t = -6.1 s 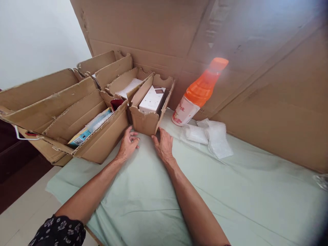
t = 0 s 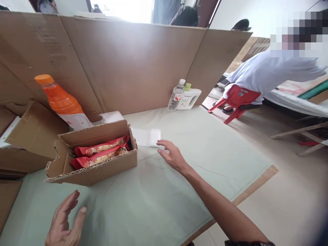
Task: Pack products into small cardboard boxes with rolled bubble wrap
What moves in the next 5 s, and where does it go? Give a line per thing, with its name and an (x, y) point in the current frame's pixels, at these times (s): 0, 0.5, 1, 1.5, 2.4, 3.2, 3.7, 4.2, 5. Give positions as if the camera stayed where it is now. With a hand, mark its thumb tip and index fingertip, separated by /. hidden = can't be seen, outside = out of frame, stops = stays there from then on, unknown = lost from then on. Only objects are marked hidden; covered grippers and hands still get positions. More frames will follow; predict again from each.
small cardboard box with red snack packs: (93, 156) (93, 156) (92, 153) (103, 147) (119, 138) stops
bubble wrap strip: (147, 137) (169, 152) (167, 163) (164, 162) (165, 183) (165, 188) (165, 185) (160, 183) (156, 201)
left hand: (86, 204)/(77, 191) (79, 209)/(69, 198) (90, 179)/(81, 172) (91, 170)/(85, 163) (143, 230)/(136, 194) (152, 218)/(155, 206) (159, 232)/(158, 208) (157, 218)/(157, 200) (146, 215)/(147, 198)
right hand: (156, 150)/(153, 144) (188, 149)/(186, 149) (196, 187)/(195, 181) (185, 170)/(182, 158) (176, 221)/(179, 223) (176, 212)/(176, 193) (175, 223)/(167, 219) (171, 215)/(163, 208) (169, 226)/(163, 208)

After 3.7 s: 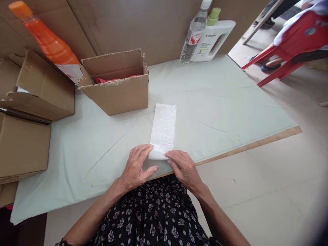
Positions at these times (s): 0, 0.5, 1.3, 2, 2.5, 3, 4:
small cardboard box with red snack packs: (116, 83) (116, 83) (116, 83) (116, 83) (116, 83) (116, 112) (125, 106)
bubble wrap strip: (163, 132) (159, 131) (154, 144) (151, 153) (163, 138) hidden hidden
left hand: (154, 162)/(155, 147) (153, 155)/(155, 143) (146, 152)/(147, 142) (148, 156)/(140, 138) (101, 94)/(101, 81) (99, 135)/(105, 132) (109, 129)/(99, 116)
right hand: (169, 159)/(162, 156) (166, 155)/(161, 149) (163, 160)/(160, 148) (155, 158)/(155, 145) (168, 140)/(168, 142) unknown

